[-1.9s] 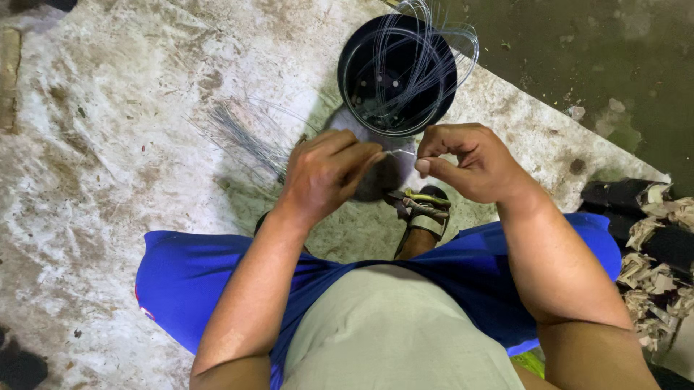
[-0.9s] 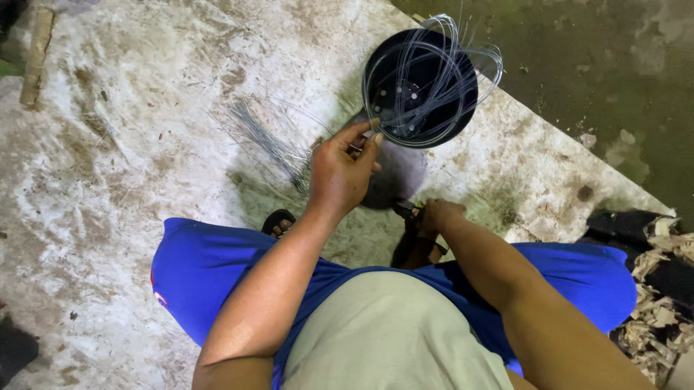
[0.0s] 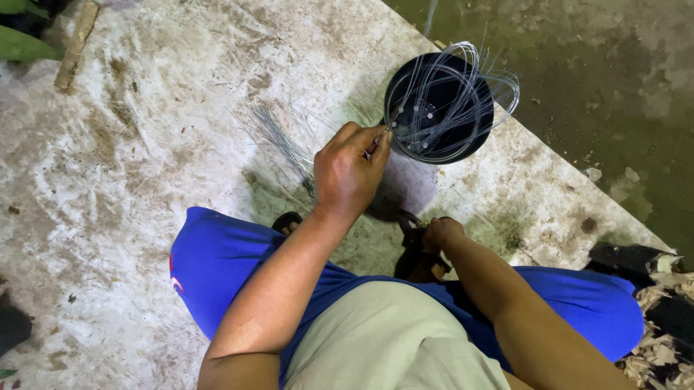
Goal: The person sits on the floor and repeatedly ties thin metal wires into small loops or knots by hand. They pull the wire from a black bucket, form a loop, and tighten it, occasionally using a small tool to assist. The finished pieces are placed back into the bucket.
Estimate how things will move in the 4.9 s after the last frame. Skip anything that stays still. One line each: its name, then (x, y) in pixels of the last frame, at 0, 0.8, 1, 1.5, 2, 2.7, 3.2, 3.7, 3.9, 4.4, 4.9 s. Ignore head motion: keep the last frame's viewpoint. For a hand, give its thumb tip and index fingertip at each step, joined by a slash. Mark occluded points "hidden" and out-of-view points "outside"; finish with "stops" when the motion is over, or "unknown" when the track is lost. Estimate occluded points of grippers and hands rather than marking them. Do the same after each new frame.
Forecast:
pliers with yellow-green handles: (418, 229) (421, 153) (417, 162) (417, 160) (418, 160) (421, 169) (425, 170) (433, 167) (434, 162) (427, 163) (427, 162)
twisted bunch of thin wires: (394, 95) (409, 76) (412, 80) (411, 80) (412, 79) (432, 88) (460, 87) (480, 88) (485, 87) (482, 92) (478, 79)
left hand: (388, 134)/(384, 128) (375, 128)/(373, 120) (378, 132)/(375, 124) (378, 134)/(374, 131) (379, 133)/(377, 127) (381, 139)/(382, 144) (383, 139)/(391, 144) (388, 135)/(394, 134) (394, 139)/(386, 122) stops
right hand: (421, 229)/(430, 227) (423, 190)/(422, 188) (418, 194)/(416, 186) (413, 192)/(410, 167) (417, 192)/(416, 177) (413, 199)/(410, 175) (413, 198)/(410, 177) (418, 194)/(417, 175) (422, 190)/(422, 172) (418, 198)/(417, 187) (418, 198)/(415, 177)

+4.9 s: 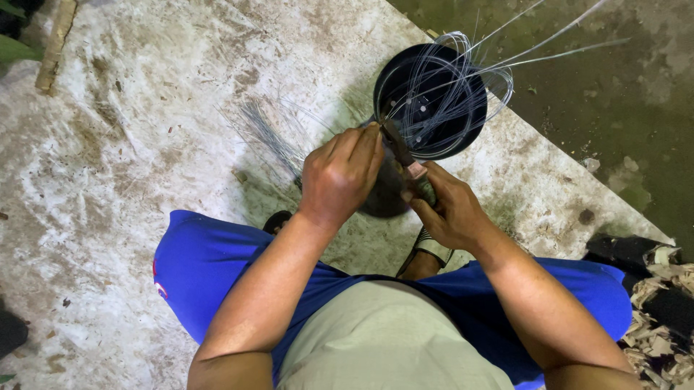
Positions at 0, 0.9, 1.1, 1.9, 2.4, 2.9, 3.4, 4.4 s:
pliers with yellow-green handles: (412, 166) (412, 167) (411, 168) (413, 173) (416, 172) (407, 217) (410, 243) (415, 247)
twisted bunch of thin wires: (466, 76) (446, 71) (441, 68) (417, 74) (416, 75) (391, 74) (416, 96) (460, 106)
left hand: (377, 135)/(373, 126) (377, 138)/(376, 131) (377, 139)/(375, 132) (377, 142)/(380, 147) (376, 142)/(384, 144) (374, 132)/(381, 129) (380, 139)/(382, 140) (376, 171)/(377, 164)
right hand: (408, 198)/(404, 177) (409, 198)/(406, 180) (405, 197)/(404, 181) (410, 197)/(406, 177) (413, 200)/(408, 180) (402, 229)/(411, 220) (411, 258)/(409, 245) (406, 134)/(388, 145)

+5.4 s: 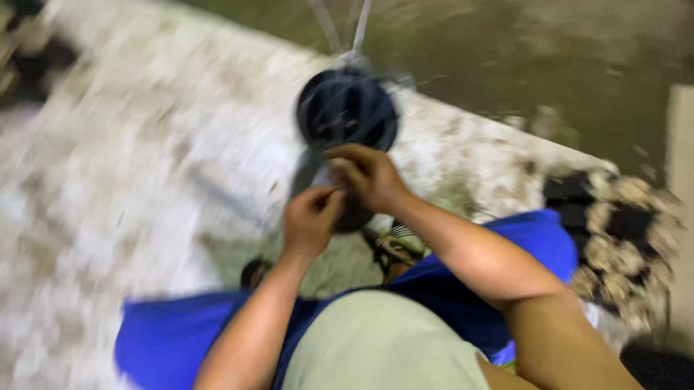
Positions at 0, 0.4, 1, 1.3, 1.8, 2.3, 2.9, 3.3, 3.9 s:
long thin wire strand: hidden hidden hidden hidden (365, 80) (345, 118) (307, 209) (299, 199) (308, 202)
left hand: (341, 195)/(341, 193) (360, 198)/(350, 202) (291, 163)/(280, 163) (296, 169)/(285, 170) (305, 172)/(294, 171) (301, 155)/(312, 160) (224, 155)/(240, 139) (232, 146)/(240, 135) (232, 144)/(237, 129)
right hand: (336, 160)/(328, 154) (325, 169)/(322, 173) (260, 201)/(251, 176) (335, 105)/(333, 94) (355, 70)/(350, 56) (362, 67)/(354, 70) (378, 180)/(368, 161) (385, 155)/(380, 146) (378, 189)/(366, 181)

